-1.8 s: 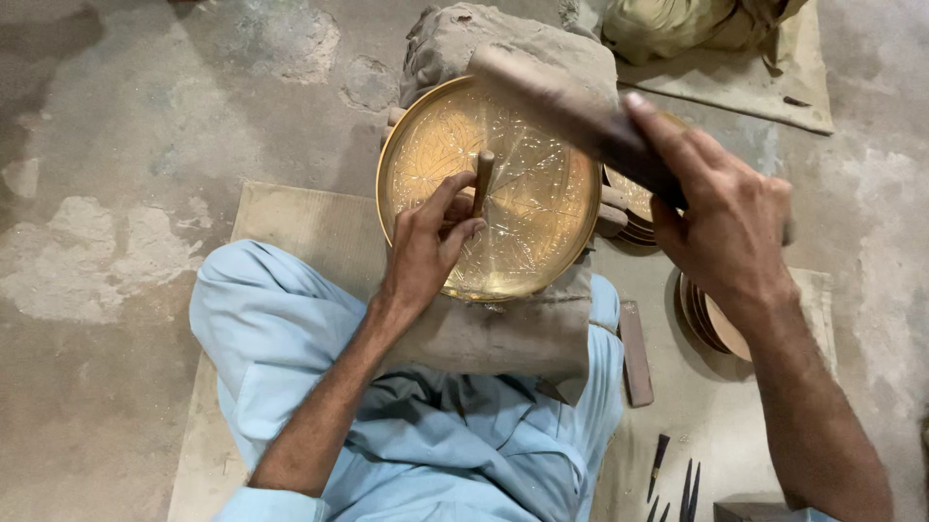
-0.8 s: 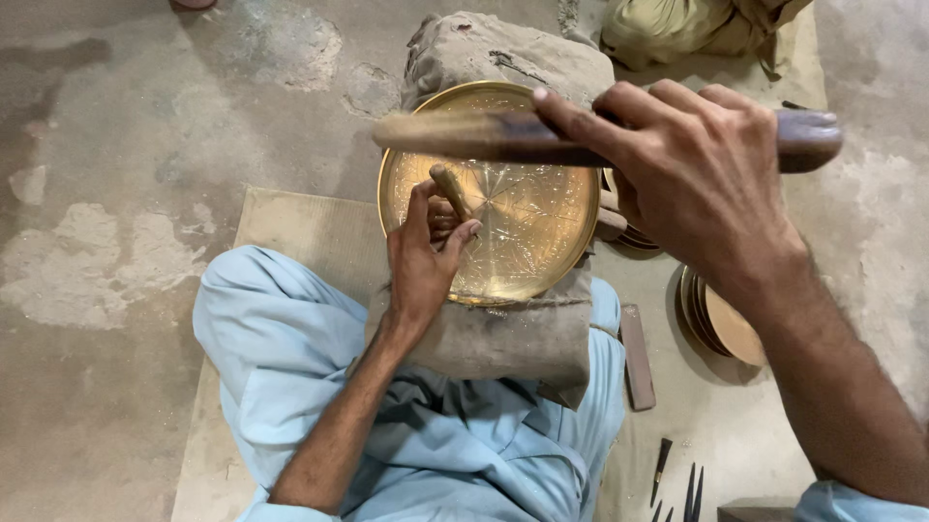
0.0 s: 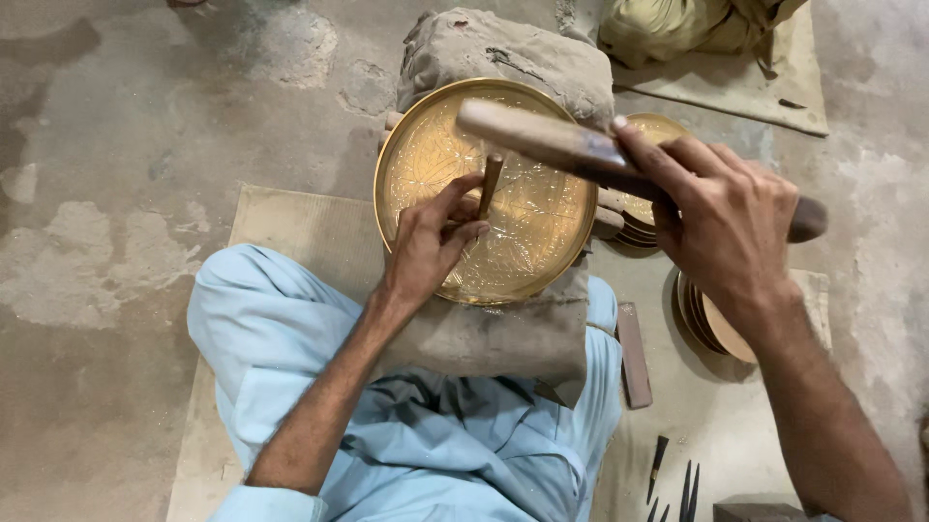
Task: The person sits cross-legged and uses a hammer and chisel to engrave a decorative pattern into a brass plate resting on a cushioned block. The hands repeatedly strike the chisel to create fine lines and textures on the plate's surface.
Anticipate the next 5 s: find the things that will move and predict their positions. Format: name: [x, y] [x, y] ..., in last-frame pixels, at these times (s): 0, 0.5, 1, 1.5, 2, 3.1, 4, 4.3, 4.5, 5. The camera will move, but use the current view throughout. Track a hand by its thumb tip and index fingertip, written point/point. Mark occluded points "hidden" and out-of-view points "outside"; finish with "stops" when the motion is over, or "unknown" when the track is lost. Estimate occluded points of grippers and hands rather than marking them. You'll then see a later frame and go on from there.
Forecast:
long wooden mallet stick: [636, 167] [646, 196] [639, 201] [623, 162] [626, 152] [652, 223] [698, 202] [643, 242] [714, 224] [711, 273]
small metal chisel: [488, 190] [505, 195] [457, 176] [458, 180] [464, 189] [526, 199] stops
left hand: [489, 226]/[484, 177] [491, 230]/[505, 182] [463, 201]/[453, 161] [472, 208]/[455, 166] [480, 216]/[458, 171] [502, 226]/[530, 186] stops
right hand: [649, 194]/[624, 131] [658, 234]/[641, 159] [652, 251]/[651, 172] [646, 202]/[615, 133] [632, 170]/[578, 113] [663, 270]/[666, 194] [659, 261]/[689, 206] [658, 273]/[685, 210] [659, 265]/[685, 212] [584, 312]/[608, 277]

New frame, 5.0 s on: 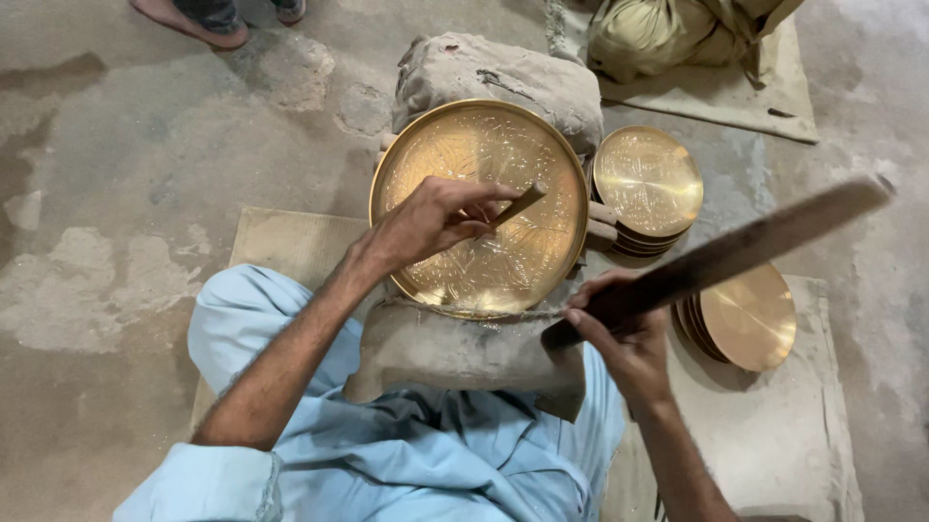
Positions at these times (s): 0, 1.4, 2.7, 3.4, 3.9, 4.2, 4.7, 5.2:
long wooden mallet stick: [697, 270] [621, 257] [632, 272] [633, 243] [632, 246] [668, 198] [623, 157] [623, 195]
small metal chisel: [514, 209] [529, 225] [530, 236] [517, 220] [518, 224] [501, 205] [471, 191] [443, 187]
left hand: [488, 236]/[520, 189] [501, 240]/[540, 215] [497, 236]/[531, 221] [488, 241]/[525, 202] [487, 239]/[520, 206] [479, 234]/[500, 189] [468, 220]/[469, 176] [460, 209]/[444, 179]
right hand: [575, 314]/[596, 278] [642, 302]/[659, 244] [627, 300]/[662, 259] [635, 281]/[665, 226] [633, 278]/[661, 223] [643, 247]/[675, 179] [637, 219]/[634, 127] [633, 226]/[602, 165]

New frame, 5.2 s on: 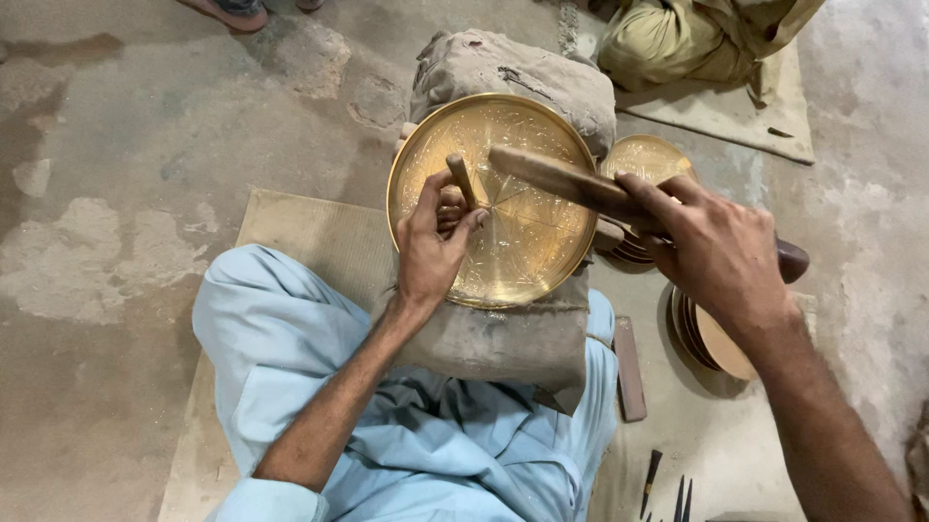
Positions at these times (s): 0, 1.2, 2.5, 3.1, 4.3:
long wooden mallet stick: [642, 207] [640, 160] [655, 164] [651, 155] [634, 156]
small metal chisel: [464, 186] [476, 190] [477, 190] [468, 198] [483, 192]
left hand: [479, 208]/[466, 178] [484, 219]/[473, 181] [486, 218]/[474, 177] [485, 215]/[465, 190] [493, 223]/[482, 187]
right hand: [649, 239]/[624, 176] [638, 166]/[592, 110] [650, 175]/[609, 114] [638, 158]/[577, 107] [651, 179]/[609, 119]

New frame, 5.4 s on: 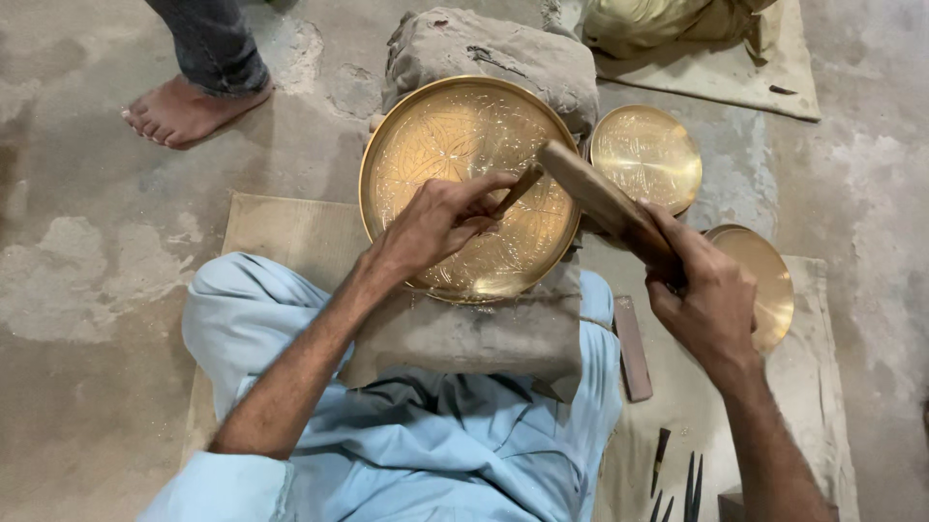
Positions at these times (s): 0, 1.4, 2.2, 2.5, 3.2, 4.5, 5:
long wooden mallet stick: [633, 223] [641, 263] [652, 184] [641, 170] [628, 135] [642, 156] [633, 146]
small metal chisel: [515, 193] [534, 210] [509, 187] [484, 182] [464, 184] [463, 180] [466, 187]
left hand: [493, 226]/[515, 182] [504, 232]/[538, 198] [491, 218]/[508, 176] [480, 211]/[481, 172] [483, 212]/[465, 176] [473, 211]/[459, 170] [474, 214]/[464, 179]
right hand: [650, 273]/[651, 200] [633, 311]/[667, 262] [656, 232]/[666, 162] [657, 192]/[636, 118] [650, 171]/[596, 92] [672, 201]/[652, 119] [643, 181]/[606, 108]

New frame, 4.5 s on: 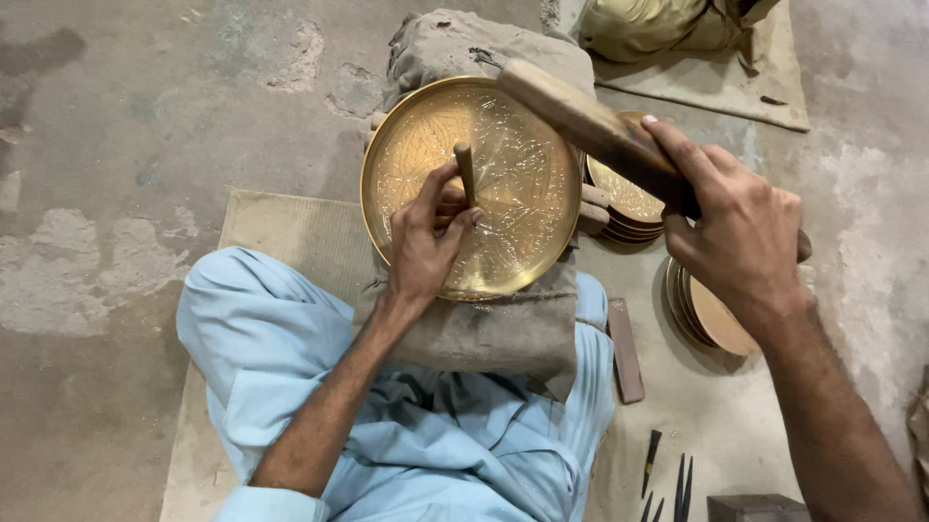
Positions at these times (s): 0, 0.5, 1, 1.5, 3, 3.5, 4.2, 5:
long wooden mallet stick: [647, 160] [641, 150] [646, 166] [611, 149] [619, 196] [615, 252] [620, 228] [632, 150]
small metal chisel: [467, 178] [470, 186] [438, 177] [435, 182] [499, 192] [503, 193] [501, 193] [441, 151]
left hand: [477, 210]/[464, 168] [478, 213]/[468, 177] [454, 202]/[437, 164] [453, 209]/[436, 171] [474, 222]/[497, 178] [470, 226]/[506, 181] [469, 221]/[500, 181] [454, 192]/[431, 120]
right hand: [675, 206]/[659, 123] [649, 185]/[617, 111] [675, 207]/[640, 129] [633, 176]/[593, 111] [640, 234]/[641, 164] [630, 292]/[634, 222] [630, 258]/[648, 199] [589, 185]/[620, 149]

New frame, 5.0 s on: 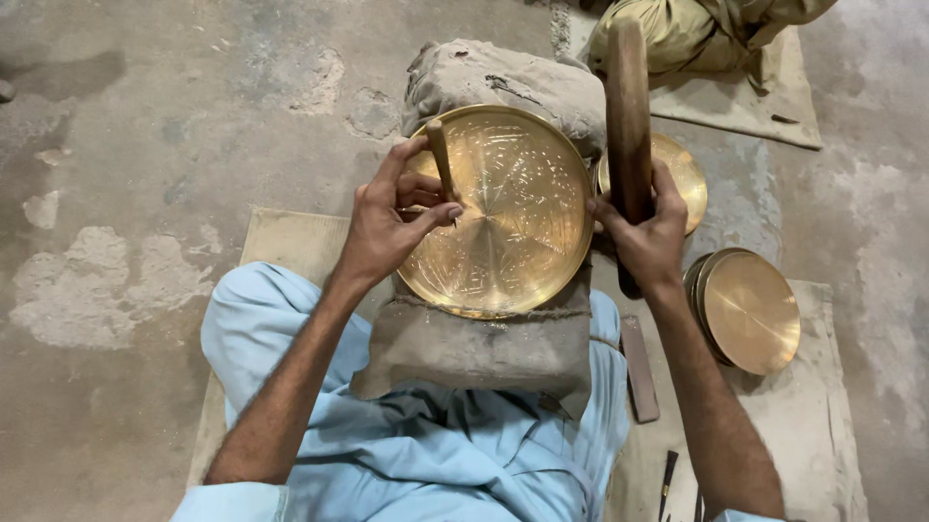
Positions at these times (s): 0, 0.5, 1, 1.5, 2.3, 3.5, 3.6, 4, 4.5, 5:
long wooden mallet stick: [630, 162] [653, 228] [631, 226] [672, 206] [679, 260] [618, 251] [653, 236] [629, 169] [556, 97] [591, 149]
small metal chisel: [443, 167] [499, 194] [512, 203] [520, 204] [529, 226] [522, 219] [515, 217] [487, 191] [448, 192] [465, 191]
left hand: [456, 206]/[433, 138] [488, 225]/[500, 180] [490, 229]/[516, 188] [491, 232]/[517, 195] [495, 244]/[529, 217] [491, 237]/[525, 206] [488, 237]/[521, 204] [481, 221]/[487, 178] [465, 216]/[448, 182] [478, 218]/[465, 176]
right hand: [589, 197]/[618, 161] [555, 287]/[564, 278] [616, 273]/[649, 217] [649, 258]/[704, 188] [637, 292]/[688, 246] [633, 294]/[638, 255] [642, 266]/[670, 238] [643, 239]/[642, 171] [568, 150]/[571, 58] [642, 185]/[592, 112]

